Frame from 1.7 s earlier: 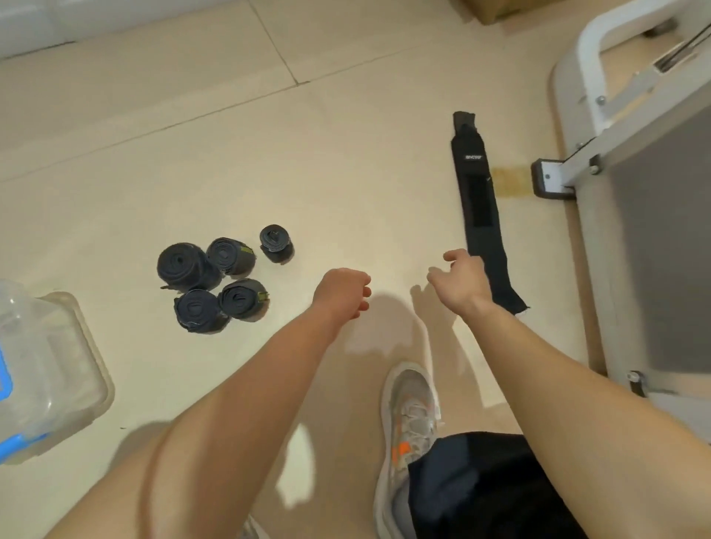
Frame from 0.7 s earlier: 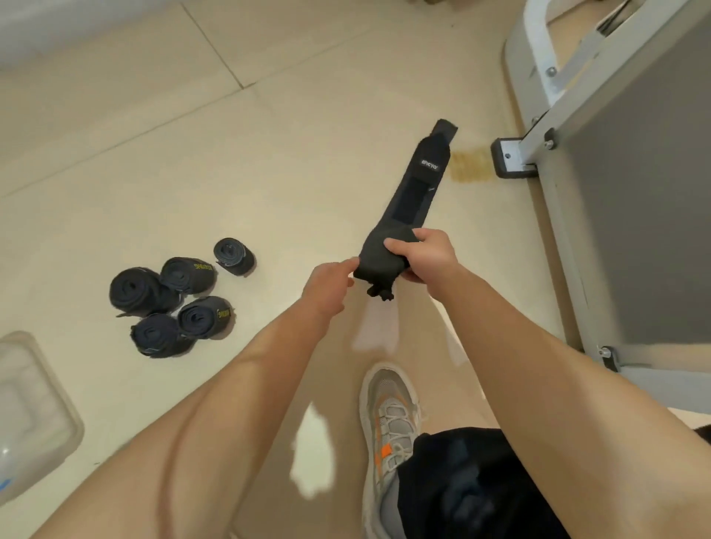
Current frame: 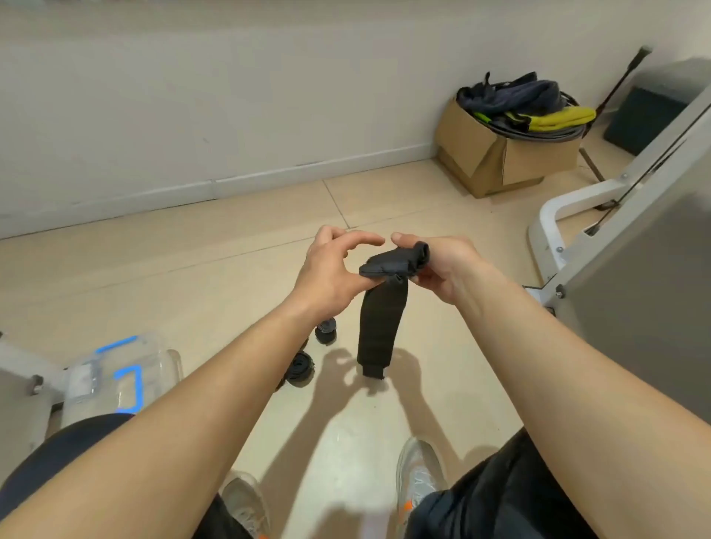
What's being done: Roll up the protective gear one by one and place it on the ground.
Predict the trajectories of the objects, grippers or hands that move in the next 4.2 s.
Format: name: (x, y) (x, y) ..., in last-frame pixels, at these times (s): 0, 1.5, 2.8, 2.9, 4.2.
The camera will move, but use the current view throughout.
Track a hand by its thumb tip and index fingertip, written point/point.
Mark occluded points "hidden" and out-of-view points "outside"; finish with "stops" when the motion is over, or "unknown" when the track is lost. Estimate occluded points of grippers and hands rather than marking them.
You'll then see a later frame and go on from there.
black wrist wrap strap: (384, 302) (317, 247) (322, 272) (321, 273) (322, 283)
left hand: (385, 276)/(387, 241) (278, 196)/(310, 198) (296, 191)/(293, 194) (300, 200)/(286, 194) (307, 218)/(309, 217)
right hand: (387, 240)/(397, 248) (315, 203)/(323, 198) (319, 210)/(312, 199) (318, 209)/(312, 198) (333, 194)/(345, 184)

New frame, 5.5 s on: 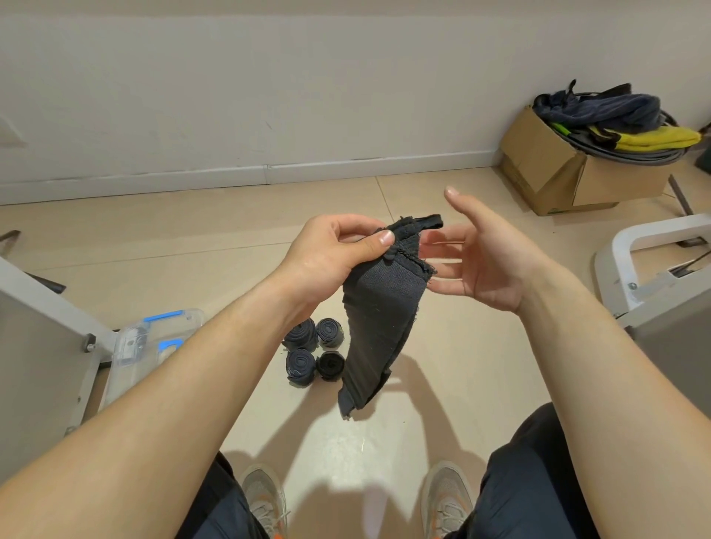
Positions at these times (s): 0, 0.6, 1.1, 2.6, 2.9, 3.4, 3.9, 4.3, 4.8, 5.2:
black wrist wrap strap: (381, 302) (375, 302) (376, 301) (384, 300) (389, 309) (379, 296) (374, 300) (361, 305) (378, 298) (359, 299)
left hand: (388, 238)/(391, 236) (385, 229)/(376, 229) (387, 230)/(371, 225) (386, 237)/(392, 232) (387, 237)/(395, 246) (377, 238)/(374, 217) (375, 219)/(376, 235) (379, 223)/(367, 225) (365, 199)/(369, 237) (377, 227)/(367, 224)
right hand: (437, 195)/(419, 240) (383, 235)/(398, 233) (379, 234)/(401, 229) (397, 249)/(404, 231) (387, 249)/(402, 224) (397, 209)/(364, 228) (384, 223)/(375, 232) (386, 206)/(370, 234) (383, 231)/(370, 230) (379, 202)/(365, 230)

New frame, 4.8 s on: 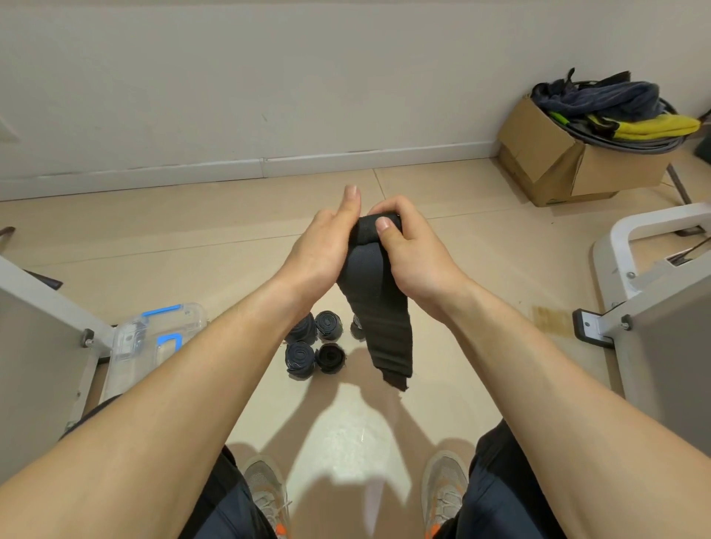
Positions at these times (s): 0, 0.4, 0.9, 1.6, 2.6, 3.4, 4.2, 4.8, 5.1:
black wrist wrap strap: (375, 287) (356, 288) (373, 284) (374, 278) (364, 274) (368, 270) (370, 273) (357, 273) (361, 268)
left hand: (361, 187)/(365, 226) (374, 215)/(363, 212) (367, 181)/(369, 221) (371, 215)/(364, 204) (375, 204)/(373, 211) (370, 229)/(367, 207) (365, 224)/(353, 206) (357, 194)/(358, 214) (360, 213)/(347, 200)
right hand: (380, 220)/(367, 218) (375, 189)/(362, 219) (376, 210)/(378, 217) (376, 204)/(369, 216) (378, 197)/(380, 218) (374, 192)/(360, 213) (370, 190)/(357, 216) (361, 205)/(360, 211) (361, 185)/(346, 218)

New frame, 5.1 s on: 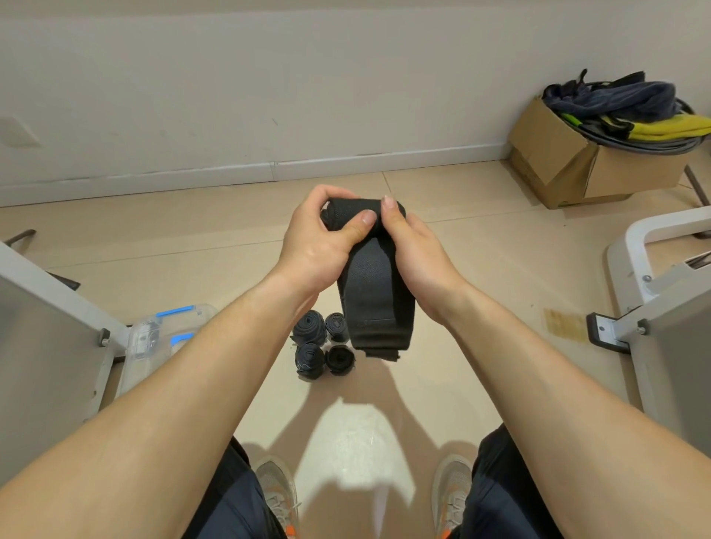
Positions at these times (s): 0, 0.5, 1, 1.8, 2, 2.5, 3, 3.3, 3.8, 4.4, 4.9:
black wrist wrap strap: (373, 269) (373, 268) (378, 270) (373, 261) (374, 258) (360, 240) (335, 232) (332, 227) (333, 235) (353, 243) (356, 242)
left hand: (372, 214)/(359, 202) (377, 204)/(372, 210) (377, 228)/(367, 204) (377, 213)/(365, 205) (385, 214)/(369, 201) (352, 193)/(360, 200) (303, 183)/(321, 188) (306, 175)/(293, 188) (292, 188)/(297, 198) (350, 218)/(326, 199) (355, 221)/(334, 203)
right hand: (374, 187)/(357, 219) (378, 205)/(377, 210) (380, 184)/(363, 213) (382, 184)/(363, 213) (389, 196)/(366, 214) (370, 204)/(374, 215) (356, 241)/(370, 253) (362, 249)/(383, 251) (359, 248)/(373, 257) (373, 228)/(372, 238) (377, 225)/(381, 230)

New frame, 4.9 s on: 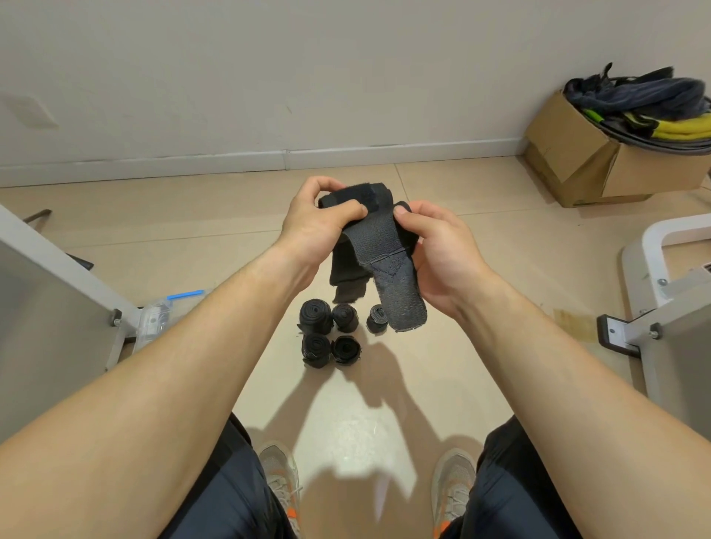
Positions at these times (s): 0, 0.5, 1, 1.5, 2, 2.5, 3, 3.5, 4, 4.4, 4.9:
black wrist wrap strap: (370, 231) (379, 232) (383, 226) (380, 231) (374, 229) (371, 215) (357, 216) (373, 225) (384, 230) (381, 227) (407, 213)
left hand: (369, 210)/(348, 191) (361, 218)/(382, 195) (377, 240)/(380, 199) (382, 260)/(384, 228) (374, 226)/(378, 211) (370, 206)/(364, 195) (353, 199)/(348, 190) (372, 222)/(362, 206) (387, 234)/(369, 215) (378, 232)/(367, 216) (396, 231)/(403, 209)
right hand: (392, 215)/(396, 219) (409, 206)/(395, 209) (422, 192)/(408, 205) (452, 191)/(418, 183) (390, 219)/(381, 234) (396, 238)/(384, 227) (389, 244)/(389, 244) (396, 220)/(392, 226) (424, 222)/(414, 203) (408, 215)/(409, 199) (423, 181)/(428, 197)

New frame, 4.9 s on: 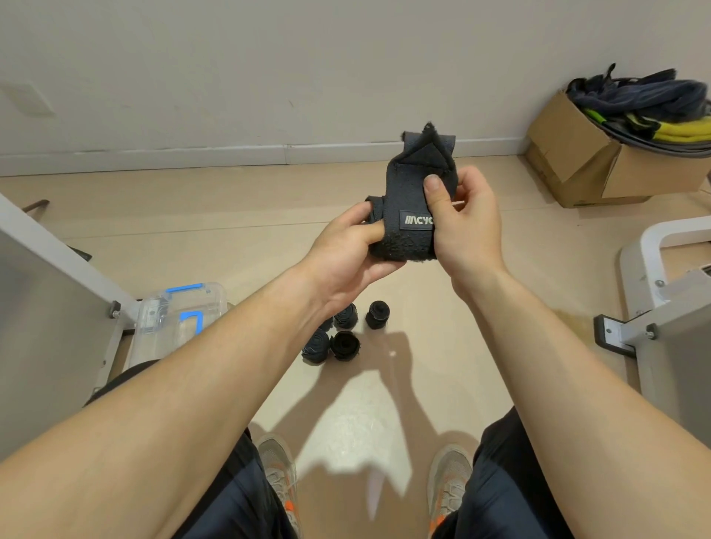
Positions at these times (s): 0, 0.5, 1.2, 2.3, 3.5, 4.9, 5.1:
black wrist wrap strap: (411, 209) (409, 213) (393, 219) (384, 214) (379, 215) (370, 238) (365, 238)
left hand: (400, 227)/(407, 205) (415, 232)/(410, 220) (403, 214)/(397, 207) (380, 221)/(376, 199) (378, 219)/(377, 206) (364, 212)/(365, 213) (363, 217)/(379, 230)
right hand: (428, 177)/(432, 193) (428, 181)/(435, 209) (402, 197)/(388, 224) (379, 241)/(389, 206) (380, 234)/(389, 199) (384, 268)/(380, 215) (380, 268)/(375, 212)

